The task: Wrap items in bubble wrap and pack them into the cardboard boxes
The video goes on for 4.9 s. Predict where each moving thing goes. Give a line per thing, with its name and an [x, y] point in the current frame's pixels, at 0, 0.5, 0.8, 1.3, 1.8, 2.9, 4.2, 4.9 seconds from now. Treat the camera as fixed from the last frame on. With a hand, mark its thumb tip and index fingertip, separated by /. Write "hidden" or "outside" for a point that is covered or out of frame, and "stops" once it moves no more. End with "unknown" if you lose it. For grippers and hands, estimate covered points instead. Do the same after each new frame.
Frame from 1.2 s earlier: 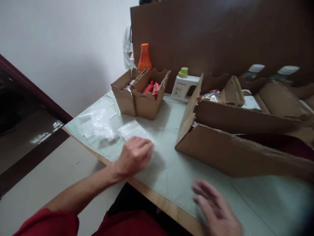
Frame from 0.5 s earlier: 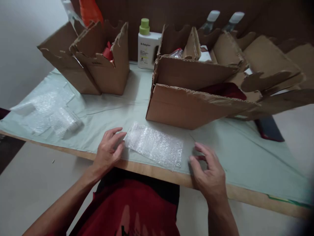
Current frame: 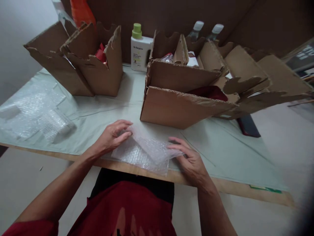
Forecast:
clear bubble wrap sheet: [147, 151] [152, 154] [153, 155] [154, 154] [155, 159] [156, 156] [160, 160] [161, 154]
left hand: [128, 132]/[129, 135] [131, 132]/[129, 123] [147, 149]/[152, 135] [141, 162]/[147, 139] [128, 167]/[136, 156] [132, 146]/[129, 143] [146, 183]/[158, 180] [150, 165]/[152, 161]
right hand: [175, 150]/[168, 147] [185, 143]/[186, 138] [158, 146]/[157, 131] [185, 173]/[183, 156] [183, 177]/[174, 169] [176, 155]/[177, 155] [179, 180]/[170, 172] [170, 168]/[165, 157]

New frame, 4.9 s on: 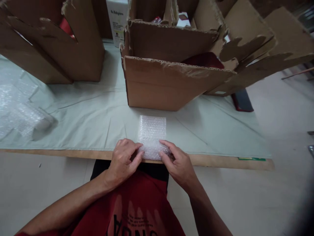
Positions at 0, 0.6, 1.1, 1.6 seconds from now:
clear bubble wrap sheet: [152, 138] [151, 137] [153, 134] [150, 146]
left hand: [141, 150]/[143, 147] [145, 155]/[145, 145] [143, 136]/[143, 128] [148, 149]/[147, 139]
right hand: [161, 151]/[157, 141] [160, 152]/[152, 147] [157, 146]/[154, 138] [157, 151]/[153, 146]

